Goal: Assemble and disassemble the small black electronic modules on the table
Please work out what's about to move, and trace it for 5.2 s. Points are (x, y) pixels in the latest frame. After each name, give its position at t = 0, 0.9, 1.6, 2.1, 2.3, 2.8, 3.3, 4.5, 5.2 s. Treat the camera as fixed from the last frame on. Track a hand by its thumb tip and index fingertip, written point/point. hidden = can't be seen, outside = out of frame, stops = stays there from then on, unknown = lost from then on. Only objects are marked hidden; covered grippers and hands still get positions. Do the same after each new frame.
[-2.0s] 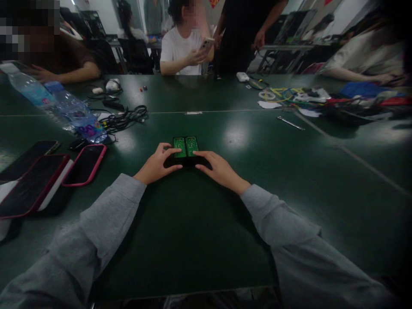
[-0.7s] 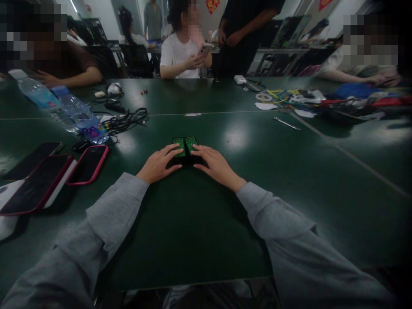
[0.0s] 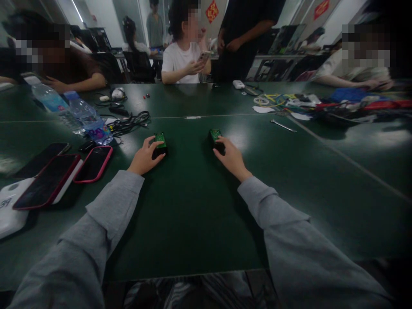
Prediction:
green circuit board with small display: (216, 137) (218, 138) (214, 142) hidden hidden hidden (206, 138) stops
black plastic module case: (213, 143) (217, 143) (219, 142) (204, 140) (203, 139) (207, 138) (220, 127) (225, 137) (225, 137)
right hand: (215, 150)/(216, 141) (221, 150)/(225, 134) (219, 148)/(221, 137) (206, 155)/(203, 143) (204, 155)/(200, 144) (206, 150)/(205, 136) (218, 141)/(220, 125) (207, 149)/(206, 141) (207, 146)/(208, 138)

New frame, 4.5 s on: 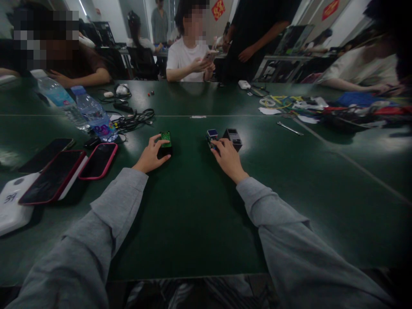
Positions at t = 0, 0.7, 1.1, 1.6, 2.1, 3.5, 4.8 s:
green circuit board with small display: (166, 139) (169, 140) (169, 141) (169, 140) (172, 140) hidden (180, 142)
black plastic module case: (166, 150) (169, 151) (169, 152) (169, 152) (170, 152) (177, 145) (193, 135)
left hand: (169, 157)/(168, 142) (170, 159)/(172, 143) (170, 159)/(172, 143) (173, 161)/(165, 134) (172, 160)/(167, 135) (168, 155)/(170, 135) (168, 155)/(171, 136)
right hand: (214, 149)/(212, 142) (214, 147)/(214, 139) (218, 144)/(219, 137) (219, 143)/(219, 136) (184, 153)/(185, 142) (180, 150)/(181, 140) (192, 140)/(198, 127)

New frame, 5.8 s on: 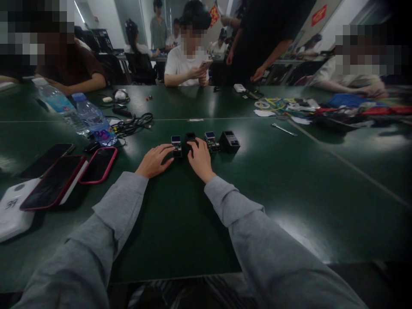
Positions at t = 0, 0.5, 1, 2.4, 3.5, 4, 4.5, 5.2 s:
right hand: (192, 151)/(188, 142) (202, 151)/(198, 141) (212, 152)/(211, 144) (263, 147)/(263, 138) (202, 166)/(198, 151) (197, 162)/(195, 148) (202, 158)/(203, 147) (230, 146)/(235, 137)

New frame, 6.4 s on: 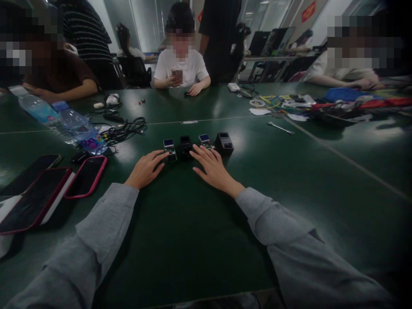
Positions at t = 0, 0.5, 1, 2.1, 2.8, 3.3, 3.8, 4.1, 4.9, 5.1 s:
right hand: (197, 168)/(191, 152) (196, 169)/(189, 157) (203, 161)/(204, 149) (196, 171)/(191, 156) (224, 150)/(225, 143) (223, 152)/(225, 142) (224, 150)/(225, 143) (224, 150)/(226, 143) (229, 145)/(229, 143) (233, 143)/(234, 141)

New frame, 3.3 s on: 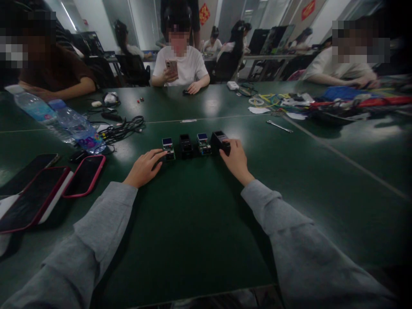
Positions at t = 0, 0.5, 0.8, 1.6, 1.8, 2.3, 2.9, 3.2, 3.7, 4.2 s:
black plastic module case: (220, 142) (220, 143) (221, 143) (220, 143) (223, 142) (287, 182) (380, 204) stops
right hand: (222, 150)/(224, 141) (223, 149)/(224, 141) (223, 149)/(225, 141) (228, 143)/(228, 141) (232, 141)/(233, 140) (274, 189)/(276, 170) (241, 161)/(242, 149) (202, 155)/(201, 145) (208, 148)/(207, 145) (214, 148)/(213, 143)

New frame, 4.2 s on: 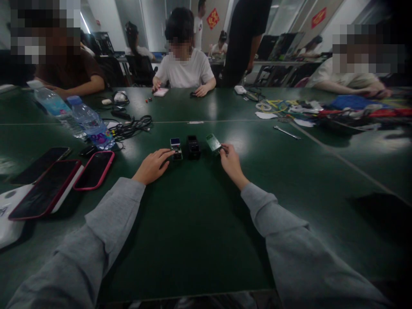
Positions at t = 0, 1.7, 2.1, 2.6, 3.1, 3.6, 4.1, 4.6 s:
green circuit board with small display: (214, 144) hidden hidden (218, 183) (196, 184) stops
black plastic module case: (386, 213) (386, 213) (284, 199) (216, 189) (196, 191) stops
black plastic module case: (193, 147) (193, 147) (193, 147) (193, 147) (193, 147) (206, 151) (206, 150) (209, 150)

